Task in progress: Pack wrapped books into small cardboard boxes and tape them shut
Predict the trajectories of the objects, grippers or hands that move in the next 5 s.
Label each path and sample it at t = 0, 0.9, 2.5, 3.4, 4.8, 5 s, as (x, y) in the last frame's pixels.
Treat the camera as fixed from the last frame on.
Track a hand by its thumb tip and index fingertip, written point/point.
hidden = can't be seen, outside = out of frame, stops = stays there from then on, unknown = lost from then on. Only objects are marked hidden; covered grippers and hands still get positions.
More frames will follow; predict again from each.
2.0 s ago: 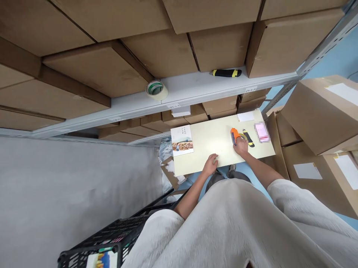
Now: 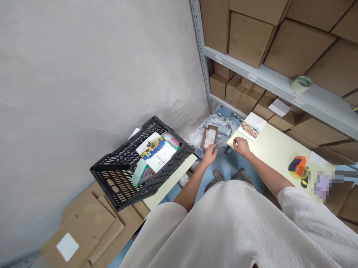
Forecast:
translucent white wrapping sheet: (210, 138) (210, 138) (209, 134) (207, 132) (201, 118) (201, 116)
right hand: (234, 142)/(233, 142) (219, 122)/(218, 122) (213, 133)/(211, 132) (211, 127)/(210, 128) (205, 114)/(205, 115) (205, 110)/(205, 111)

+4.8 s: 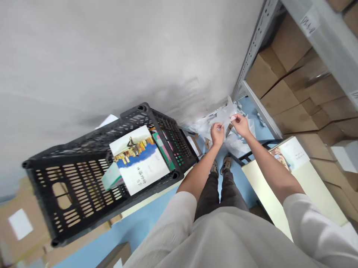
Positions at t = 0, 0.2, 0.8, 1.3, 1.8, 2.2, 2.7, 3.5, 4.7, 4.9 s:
translucent white wrapping sheet: (222, 119) (224, 119) (262, 139) (277, 174) (267, 180) (267, 182) stops
left hand: (222, 126)/(222, 126) (224, 124)/(224, 124) (258, 150)/(261, 152) (265, 183)/(268, 185) (262, 186)/(267, 175) (262, 184)/(265, 176) (261, 186)/(268, 178) (265, 178)/(271, 167) (265, 178)/(268, 164) (265, 178)/(269, 164)
right hand: (231, 120)/(230, 119) (236, 117)/(235, 117) (283, 151)/(277, 150) (289, 194)/(287, 186) (270, 192)/(274, 183) (270, 198)/(271, 191) (272, 207)/(273, 201) (284, 173)/(285, 170) unknown

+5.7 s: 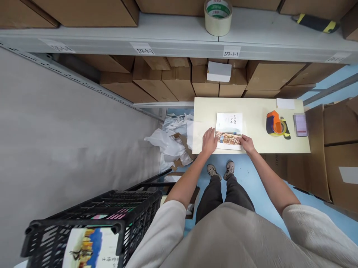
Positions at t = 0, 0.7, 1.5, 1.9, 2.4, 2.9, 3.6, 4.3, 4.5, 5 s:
white illustrated book: (229, 130) (230, 132) (232, 132) (225, 126) (207, 132) (206, 135) (214, 128) (217, 121) stops
translucent white wrapping sheet: (201, 137) (202, 137) (203, 137) (205, 136) (205, 133) (205, 135) (213, 128) (217, 122) stops
left hand: (215, 136)/(215, 128) (224, 143)/(222, 134) (227, 146)/(224, 134) (225, 134)/(227, 131) (198, 133)/(200, 133) (192, 136)/(193, 133) (199, 130)/(198, 125) (203, 124)/(202, 120) (203, 124)/(202, 121) (227, 126)/(231, 123)
right hand: (238, 137)/(238, 139) (244, 138)/(247, 135) (241, 136)/(244, 134) (228, 133)/(233, 129) (213, 135)/(212, 130) (216, 138)/(217, 133) (225, 129)/(227, 126) (230, 123)/(230, 120) (230, 123)/(230, 121) (262, 125)/(261, 123)

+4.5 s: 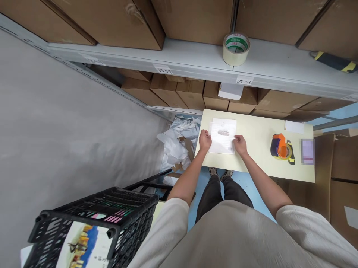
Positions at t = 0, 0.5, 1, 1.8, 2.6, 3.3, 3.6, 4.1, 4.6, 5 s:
black and yellow utility knife: (291, 153) (291, 153) (288, 151) (254, 143) (211, 132) (210, 156) (221, 149) (243, 149) (334, 82) (324, 73)
left hand: (209, 137)/(208, 133) (231, 143)/(236, 140) (253, 152)/(257, 150) (230, 151)/(234, 149) (200, 144)/(204, 138) (198, 146)/(202, 140) (202, 148)/(208, 143) (219, 152)/(223, 147) stops
right hand: (235, 140)/(235, 137) (268, 148)/(266, 145) (287, 158)/(287, 154) (257, 144)/(254, 144) (213, 134)/(213, 136) (213, 155)/(216, 160) (220, 150)/(224, 154) (243, 151)/(243, 147) (334, 95)/(334, 85) (328, 83)/(323, 77)

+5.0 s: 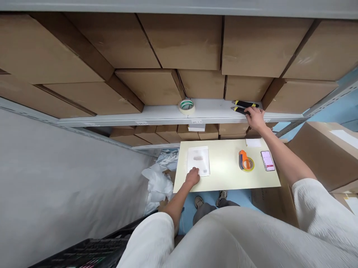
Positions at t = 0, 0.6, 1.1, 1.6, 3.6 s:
white illustrated book: (198, 160) (198, 160) (199, 162) (198, 162) (185, 161)
translucent white wrapping sheet: (198, 160) (198, 160) (199, 162) (198, 162) (185, 161)
left hand: (197, 176)/(200, 172) (195, 176)/(198, 171) (194, 172)/(195, 165) (194, 171)/(192, 165) (178, 169)/(178, 163)
right hand: (247, 115)/(244, 112) (208, 163)/(205, 161) (206, 167)/(207, 163) (206, 164)/(209, 162) (195, 168)/(196, 166)

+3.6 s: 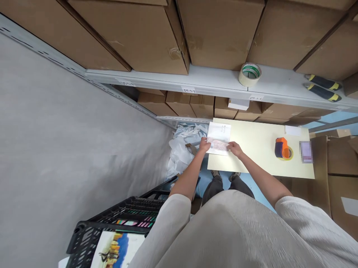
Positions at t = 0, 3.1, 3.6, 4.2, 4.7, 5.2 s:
white illustrated book: (218, 138) (224, 134) (224, 134) (229, 134) stops
translucent white wrapping sheet: (218, 138) (224, 134) (224, 134) (229, 134) stops
left hand: (211, 145)/(209, 139) (217, 143)/(216, 137) (217, 144)/(218, 138) (233, 153)/(235, 148) (239, 162)/(238, 156) (209, 218)/(204, 212)

